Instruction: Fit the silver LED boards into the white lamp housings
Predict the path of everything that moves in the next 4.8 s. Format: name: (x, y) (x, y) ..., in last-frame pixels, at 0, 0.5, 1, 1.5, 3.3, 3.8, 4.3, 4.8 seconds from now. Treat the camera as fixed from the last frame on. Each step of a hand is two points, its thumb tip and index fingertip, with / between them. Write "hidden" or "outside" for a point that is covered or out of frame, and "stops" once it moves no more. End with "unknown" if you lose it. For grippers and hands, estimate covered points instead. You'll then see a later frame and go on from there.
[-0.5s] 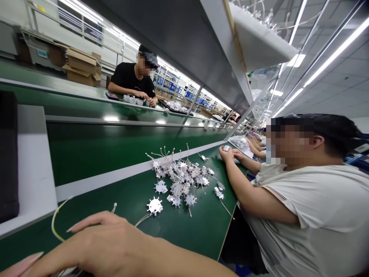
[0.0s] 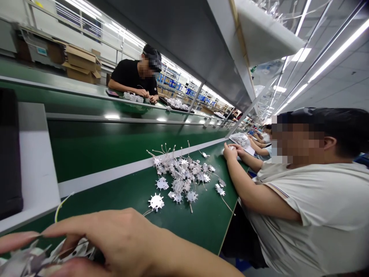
white round lamp housing with yellow wire: (78, 252) (78, 252) (78, 252) (78, 252) (78, 252) (73, 252) (68, 252) (71, 266)
silver star-shaped LED board with wire: hidden (42, 258) (40, 260) (47, 266) (39, 264) (66, 240) (77, 223) (73, 224)

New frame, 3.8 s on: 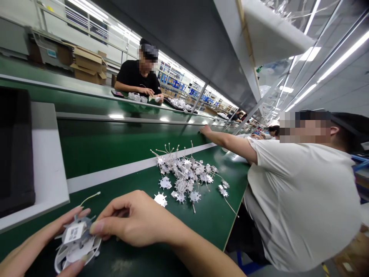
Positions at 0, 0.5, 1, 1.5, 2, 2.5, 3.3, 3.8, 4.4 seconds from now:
white round lamp housing with yellow wire: (77, 249) (77, 244) (79, 257) (83, 270) (77, 254) (75, 247) (76, 250) (76, 249) (78, 247)
silver star-shaped LED board with wire: (76, 232) (86, 217) (83, 218) (79, 221) (88, 219) (94, 211) (80, 241) stops
right hand: (68, 243)/(98, 235) (73, 228)/(96, 226) (77, 222)/(95, 226) (73, 226)/(94, 227) (82, 222)/(101, 226) (92, 216)/(104, 220) (90, 232)/(102, 243) (85, 243)/(105, 246) (103, 229)/(101, 239)

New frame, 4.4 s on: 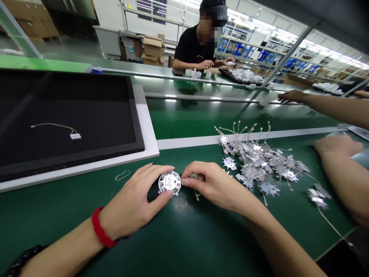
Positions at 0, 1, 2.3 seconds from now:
white round lamp housing with yellow wire: (170, 184) (167, 181) (160, 169)
silver star-shaped LED board with wire: (170, 182) (167, 172) (158, 159)
left hand: (170, 187)/(175, 172) (172, 181)/(169, 170) (167, 161)/(161, 156)
right hand: (182, 179)/(181, 185) (184, 177)/(176, 171) (182, 171)/(171, 165)

